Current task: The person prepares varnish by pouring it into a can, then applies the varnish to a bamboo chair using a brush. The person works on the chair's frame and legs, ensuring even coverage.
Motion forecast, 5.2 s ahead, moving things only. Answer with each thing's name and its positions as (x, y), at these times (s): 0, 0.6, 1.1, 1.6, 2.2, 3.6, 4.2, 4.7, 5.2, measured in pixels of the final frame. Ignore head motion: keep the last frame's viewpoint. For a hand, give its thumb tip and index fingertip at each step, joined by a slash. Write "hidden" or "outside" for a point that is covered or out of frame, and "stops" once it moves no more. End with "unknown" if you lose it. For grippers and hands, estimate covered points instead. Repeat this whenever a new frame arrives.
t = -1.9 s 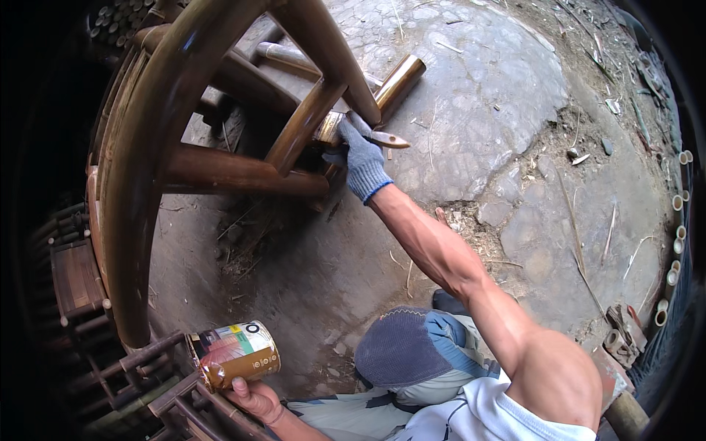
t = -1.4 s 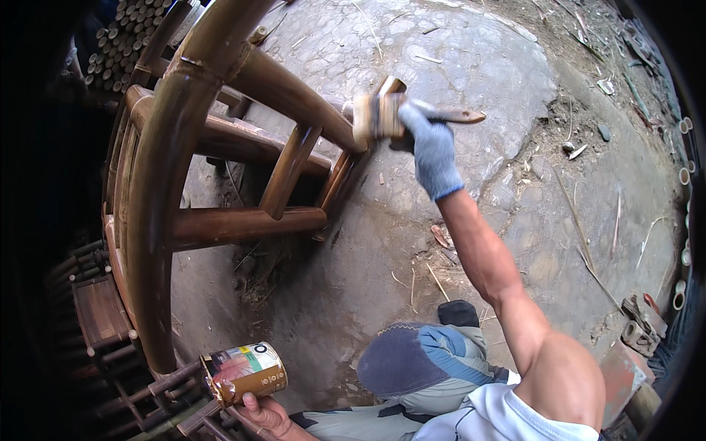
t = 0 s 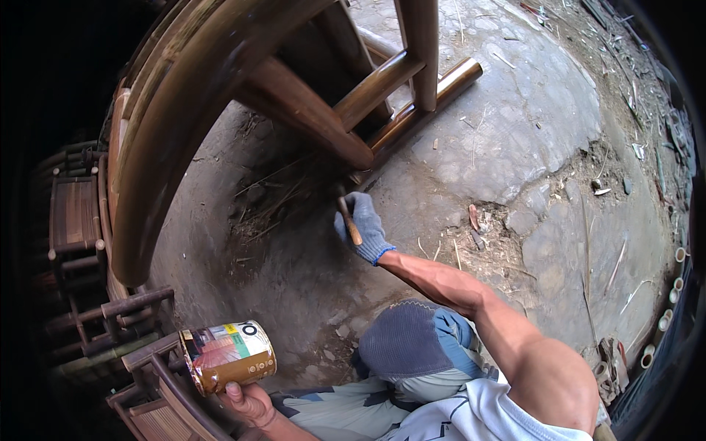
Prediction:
varnish can: (228, 356) (227, 356) (225, 348) (182, 341) (179, 361) (115, 328) hidden hidden hidden
wooden-handled paintbrush: (347, 216) (399, 103) (419, 121) (265, 176) (245, 215) (500, 50) hidden hidden hidden
left hand: (229, 388)/(204, 358) (226, 385)/(208, 356) (232, 376)/(209, 347) (189, 369)/(171, 337) (183, 384)/(170, 355) (110, 378)/(99, 326) unknown
right hand: (338, 216)/(349, 199) (389, 116)/(394, 119) (418, 111)/(425, 111) (258, 178)/(250, 153) (258, 211)/(214, 191) (485, 43)/(478, 27) unknown

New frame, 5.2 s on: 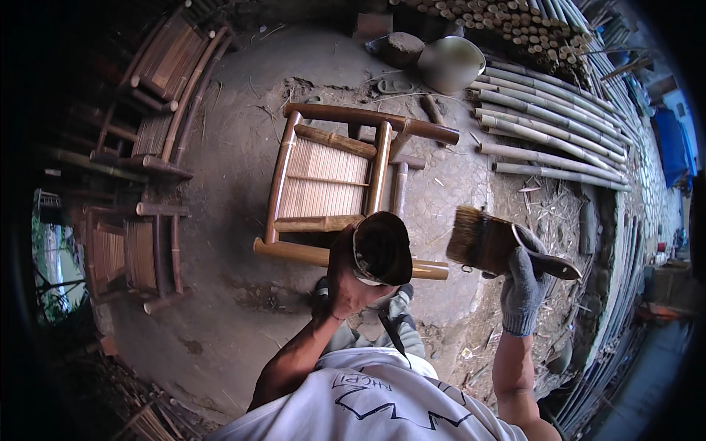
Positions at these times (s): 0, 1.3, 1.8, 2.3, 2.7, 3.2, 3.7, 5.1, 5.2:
varnish can: (382, 249) (481, 247) (443, 220) (402, 268) (412, 337) (423, 354) (432, 347) (455, 333) (454, 333)
wooden-handled paintbrush: (507, 249) (517, 242) (491, 201) (454, 146) (439, 184) (392, 232) (393, 248) (411, 255) (414, 255)
left hand: (398, 279)/(369, 228) (491, 277)/(461, 228) (459, 242)/(424, 207) (426, 267)/(379, 286) (431, 328)/(417, 356) (431, 351)/(421, 368) (438, 346)/(430, 360) (462, 334)/(451, 346) (461, 334)/(450, 346)
right hand: (517, 252)/(519, 229) (499, 246)/(501, 229) (509, 195)/(496, 198) (459, 137)/(449, 141) (439, 177)/(431, 183) (392, 227)/(387, 226) (392, 251)/(383, 246) (410, 257)/(404, 258) (414, 257)/(408, 258)

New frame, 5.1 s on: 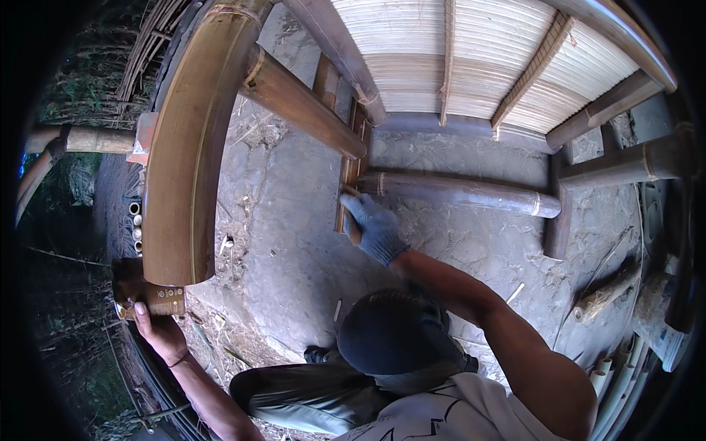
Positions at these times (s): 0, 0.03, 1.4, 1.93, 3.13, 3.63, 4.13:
varnish can: (152, 297) (152, 294) (181, 280) (193, 252) (200, 271) (197, 261) (193, 264)
wooden-handled paintbrush: (352, 218) (353, 227) (383, 146) (556, 204) (549, 175) (571, 247) (546, 243)
left hand: (135, 308)/(133, 283) (134, 306)/(133, 281) (152, 282)/(149, 262) (159, 261)/(163, 244) (169, 277)/(173, 265) (167, 269)/(171, 255) (164, 272)/(165, 255)
right hand: (349, 217)/(346, 201) (349, 226)/(344, 211) (376, 154)/(380, 161) (559, 205)/(558, 192) (553, 175)/(553, 175) (565, 243)/(563, 239) (544, 244)/(544, 237)

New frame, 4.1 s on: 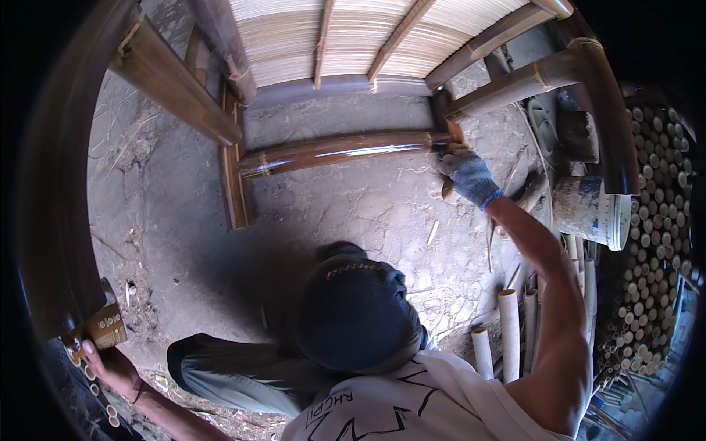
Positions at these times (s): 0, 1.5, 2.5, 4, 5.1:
varnish can: (104, 324) (110, 316) (147, 315) (170, 295) (284, 204)
wooden-handled paintbrush: (449, 176) (451, 106) (315, 111) (257, 116) (343, 137)
left hand: (81, 345)/(76, 324) (85, 348)/(78, 325) (149, 344)/(122, 322) (185, 324)/(151, 300) (327, 227)/(244, 188)
right hand: (447, 177)/(445, 171) (441, 102)/(448, 95) (319, 119)/(309, 110) (248, 126)/(249, 118) (334, 156)/(337, 120)

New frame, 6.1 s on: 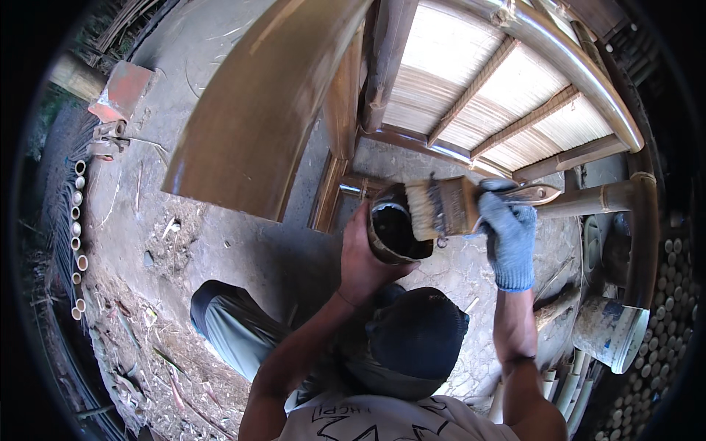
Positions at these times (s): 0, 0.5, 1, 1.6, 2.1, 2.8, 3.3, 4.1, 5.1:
varnish can: (397, 226) (287, 252) (277, 250) (274, 238) (279, 232) (282, 234) (290, 231) (247, 271) (248, 260)
wooden-handled paintbrush: (472, 203) (378, 103) (473, 33) (595, 122) (492, 48) (560, 177) (580, 132) (384, 127) (385, 141)
left hand: (415, 262)/(364, 201) (326, 285)/(256, 230) (313, 290)/(245, 239) (294, 273)/(246, 228) (296, 262)/(253, 218) (294, 265)/(253, 219) (305, 268)/(262, 221) (267, 305)/(215, 263) (262, 292)/(214, 255)
right hand: (490, 197)/(485, 184) (386, 119)/(373, 102) (438, 24)/(440, 1) (588, 114)/(602, 107) (497, 48)/(514, 28) (555, 179)/(560, 172) (569, 121)/(580, 112) (379, 125)/(380, 116) (384, 130)/(376, 108)

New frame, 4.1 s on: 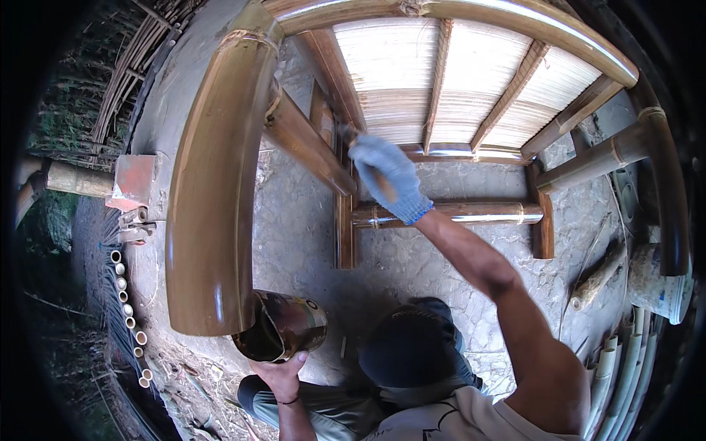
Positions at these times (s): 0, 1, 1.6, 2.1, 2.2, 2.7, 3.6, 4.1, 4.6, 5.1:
varnish can: (281, 325) (279, 317) (304, 292) (395, 256) (415, 246) (438, 246) (406, 253) (379, 259) (386, 268) (364, 269)
wooden-handled paintbrush: (364, 160) (373, 170) (377, 169) (448, 224) (452, 226) (463, 226) (626, 237) (571, 204) (609, 148) (528, 196)
left hand: (304, 351)/(253, 324) (295, 342)/(250, 317) (336, 322)/(279, 290) (426, 281)/(355, 236) (442, 276)/(372, 229) (463, 278)/(399, 227) (428, 288)/(384, 234) (404, 291)/(357, 244) (408, 300)/(359, 250) (391, 292)/(348, 256)
right hand: (359, 159)/(357, 151) (370, 159)/(351, 142) (377, 169)/(359, 148) (434, 234)/(433, 205) (434, 245)/(438, 219) (442, 246)/(451, 220) (621, 233)/(626, 226) (567, 202)/(568, 191) (594, 149)/(594, 142) (530, 202)/(525, 196)

